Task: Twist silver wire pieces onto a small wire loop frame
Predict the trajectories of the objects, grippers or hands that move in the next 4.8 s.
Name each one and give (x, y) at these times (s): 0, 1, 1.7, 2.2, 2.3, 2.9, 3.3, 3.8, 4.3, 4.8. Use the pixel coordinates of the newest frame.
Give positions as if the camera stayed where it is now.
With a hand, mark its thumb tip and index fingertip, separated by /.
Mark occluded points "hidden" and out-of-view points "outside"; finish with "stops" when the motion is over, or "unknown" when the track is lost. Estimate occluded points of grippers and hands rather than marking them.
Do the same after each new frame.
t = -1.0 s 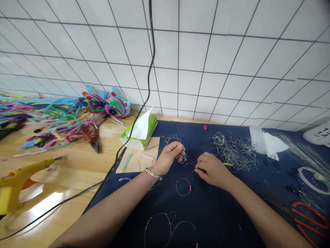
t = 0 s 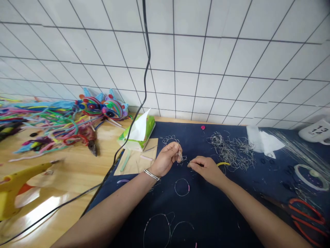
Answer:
right hand: (192, 164)/(189, 167) (194, 162)/(190, 165) (193, 162)/(190, 165) (195, 165)/(192, 168) (195, 165)/(192, 168) (196, 161)/(194, 164) (195, 168)/(197, 171) (193, 164)/(191, 166) (193, 163)/(192, 166) (194, 160)/(193, 162)

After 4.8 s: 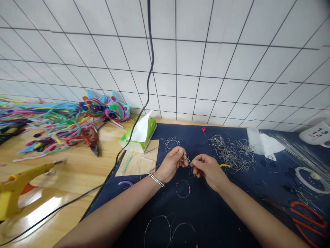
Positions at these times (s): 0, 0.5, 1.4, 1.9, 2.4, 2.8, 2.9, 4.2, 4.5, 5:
left hand: (182, 150)/(185, 156) (182, 150)/(185, 155) (180, 149)/(184, 154) (181, 149)/(184, 153) (178, 148)/(182, 153) (180, 148)/(182, 153) (180, 149)/(183, 154) (186, 154)/(189, 159) (190, 159)/(190, 161) (189, 159)/(190, 162)
right hand: (194, 161)/(194, 163) (193, 162)/(190, 162) (192, 166)/(191, 163) (192, 166)/(191, 166) (194, 165)/(191, 162) (188, 168)/(188, 162) (188, 168)/(188, 162) (196, 163)/(193, 163) stops

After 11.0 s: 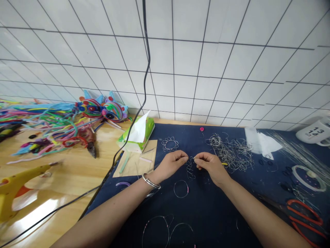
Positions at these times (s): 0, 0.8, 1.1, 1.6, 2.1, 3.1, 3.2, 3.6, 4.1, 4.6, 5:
right hand: (197, 160)/(196, 160) (198, 159)/(195, 160) (199, 159)/(194, 158) (196, 163)/(196, 166) (199, 159)/(200, 165) (202, 156)/(202, 163) (202, 157)/(203, 163) (202, 156)/(202, 163) (202, 156)/(202, 163) (202, 156)/(201, 163) (200, 158)/(204, 166)

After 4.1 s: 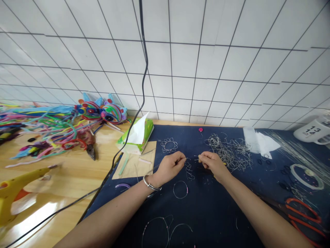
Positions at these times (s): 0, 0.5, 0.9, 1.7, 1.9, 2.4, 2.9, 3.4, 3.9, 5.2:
yellow-handled pliers: (224, 164) (224, 164) (224, 164) (224, 164) (224, 164) (224, 164) (224, 164) (224, 164) (224, 164) (208, 170)
left hand: (184, 159)/(185, 162) (185, 159)/(185, 162) (186, 161)/(189, 161) (175, 151)/(189, 154) (177, 152)/(190, 153) (178, 153)/(190, 154) (186, 162)/(192, 157) (188, 166)/(190, 157) (188, 162)/(190, 157) (180, 174)/(181, 173)
right hand: (201, 156)/(201, 163) (200, 156)/(200, 163) (198, 159)/(203, 166) (191, 168)/(189, 167) (192, 167)/(189, 168) (195, 164)/(193, 165) (198, 162)/(194, 161) (199, 160)/(195, 160) (198, 161)/(193, 160) (211, 173)/(212, 170)

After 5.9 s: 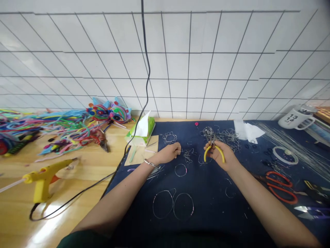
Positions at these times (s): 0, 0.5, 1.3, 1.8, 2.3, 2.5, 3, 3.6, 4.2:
small wire loop with pink beads: (180, 170) (180, 170) (180, 170) (180, 170) (179, 163) (178, 157) stops
yellow-handled pliers: (213, 147) (220, 147) (223, 158) (212, 161) (217, 156) (204, 151) (206, 149) (198, 145) (189, 135)
left hand: (178, 151)/(180, 154) (181, 153)/(183, 155) (181, 160)/(182, 160) (180, 162)/(178, 161) (177, 157)/(177, 159) (177, 152)/(177, 154) (178, 148)/(178, 151) stops
right hand: (216, 142)/(207, 143) (219, 141)/(215, 138) (226, 163)/(226, 160) (210, 164)/(210, 162) (213, 156)/(210, 157) (201, 154)/(199, 155) (205, 153)/(203, 152) (202, 151)/(205, 149) (198, 135)/(197, 136)

